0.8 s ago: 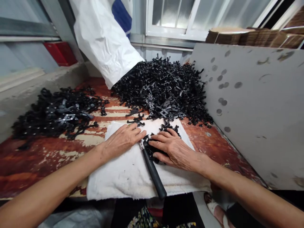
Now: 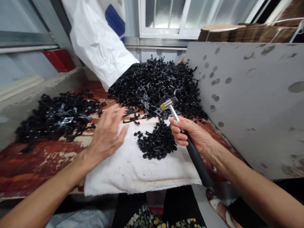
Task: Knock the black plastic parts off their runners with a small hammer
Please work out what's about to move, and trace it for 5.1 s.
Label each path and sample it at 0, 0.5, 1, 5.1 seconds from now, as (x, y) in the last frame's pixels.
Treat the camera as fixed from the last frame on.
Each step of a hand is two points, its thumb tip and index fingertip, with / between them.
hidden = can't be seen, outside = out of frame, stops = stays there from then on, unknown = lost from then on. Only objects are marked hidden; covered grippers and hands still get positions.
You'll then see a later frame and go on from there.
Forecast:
small hammer with yellow tip and black handle: (187, 138) (200, 143) (199, 143) (201, 146)
left hand: (127, 123)/(126, 109) (116, 129)/(115, 121) (120, 129)/(120, 124) (131, 133)/(134, 135)
right hand: (172, 122)/(174, 122) (185, 130)/(187, 129) (186, 131)/(188, 129) (186, 134)/(187, 132)

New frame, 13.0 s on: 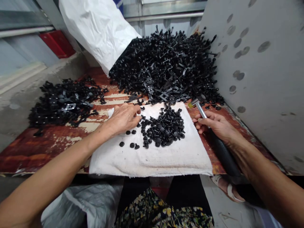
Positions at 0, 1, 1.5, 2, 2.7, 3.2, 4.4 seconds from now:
left hand: (138, 116)/(138, 117) (157, 117)/(163, 118) (176, 143)/(164, 122) (190, 149)/(184, 127) (132, 138)/(143, 133) (140, 135)/(152, 131) (145, 121)/(147, 126)

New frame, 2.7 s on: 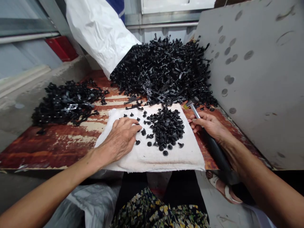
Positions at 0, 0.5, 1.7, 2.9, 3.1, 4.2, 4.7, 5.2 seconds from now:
small hammer with yellow tip and black handle: (208, 136) (207, 135) (206, 135) (208, 135) (207, 135) (210, 134) (214, 158) (155, 201)
branched black plastic runner: hidden hidden hidden hidden hidden (126, 87) (147, 136) (126, 146)
left hand: (131, 136)/(141, 132) (138, 133)/(149, 129) (143, 121)/(145, 125) (142, 115)/(145, 119) (140, 108)/(143, 110) (130, 81)/(131, 82) (157, 120)/(153, 119) (131, 195)/(138, 190)
right hand: (189, 121)/(191, 119) (189, 121)/(192, 119) (188, 121)/(191, 119) (189, 121)/(192, 118) (189, 121)/(191, 119) (191, 116)/(194, 115) (193, 137)/(186, 133) (129, 203)/(141, 196)

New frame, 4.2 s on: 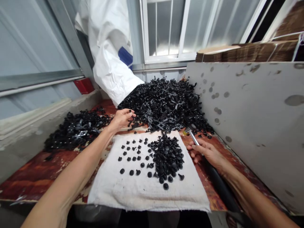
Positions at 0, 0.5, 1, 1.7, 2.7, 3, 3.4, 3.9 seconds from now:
small hammer with yellow tip and black handle: (209, 165) (206, 193) outside (145, 190) (155, 206) (155, 206) (155, 206) (152, 204)
branched black plastic runner: (131, 118) (147, 167) (128, 176) (107, 187) (111, 184) stops
left hand: (135, 113)/(135, 113) (154, 153)/(152, 151) outside (114, 179)/(109, 186) (119, 175)/(114, 183) (119, 175)/(114, 183) (118, 176)/(114, 184) (118, 175)/(110, 184)
right hand: (188, 145)/(191, 144) (184, 170)/(182, 165) outside (131, 180)/(129, 180) (141, 194)/(144, 196) (141, 195)/(144, 196) (142, 194)/(144, 197) (140, 194)/(140, 199)

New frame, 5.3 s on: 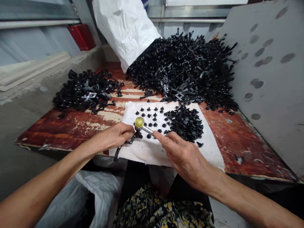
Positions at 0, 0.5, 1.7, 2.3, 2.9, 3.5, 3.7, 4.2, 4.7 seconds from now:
small hammer with yellow tip and black handle: (166, 142) (167, 140) (178, 139) (181, 149) (179, 149) (164, 128) (160, 127) (160, 127) (164, 124)
branched black plastic runner: (126, 141) (127, 141) (120, 130) (124, 129) stops
left hand: (133, 136)/(128, 140) (134, 135)/(128, 141) (130, 122)/(125, 127) (133, 121)/(128, 124) (135, 122)/(129, 125) (133, 122)/(128, 126) (132, 122)/(128, 125) (131, 122)/(128, 127) (130, 121)/(128, 124)
right hand: (170, 148)/(150, 132) (174, 148)/(153, 131) (176, 140)/(167, 122) (180, 149)/(172, 132) (178, 150)/(171, 133) (164, 130)/(150, 116) (161, 130)/(147, 118) (163, 132)/(148, 118) (160, 123)/(150, 113)

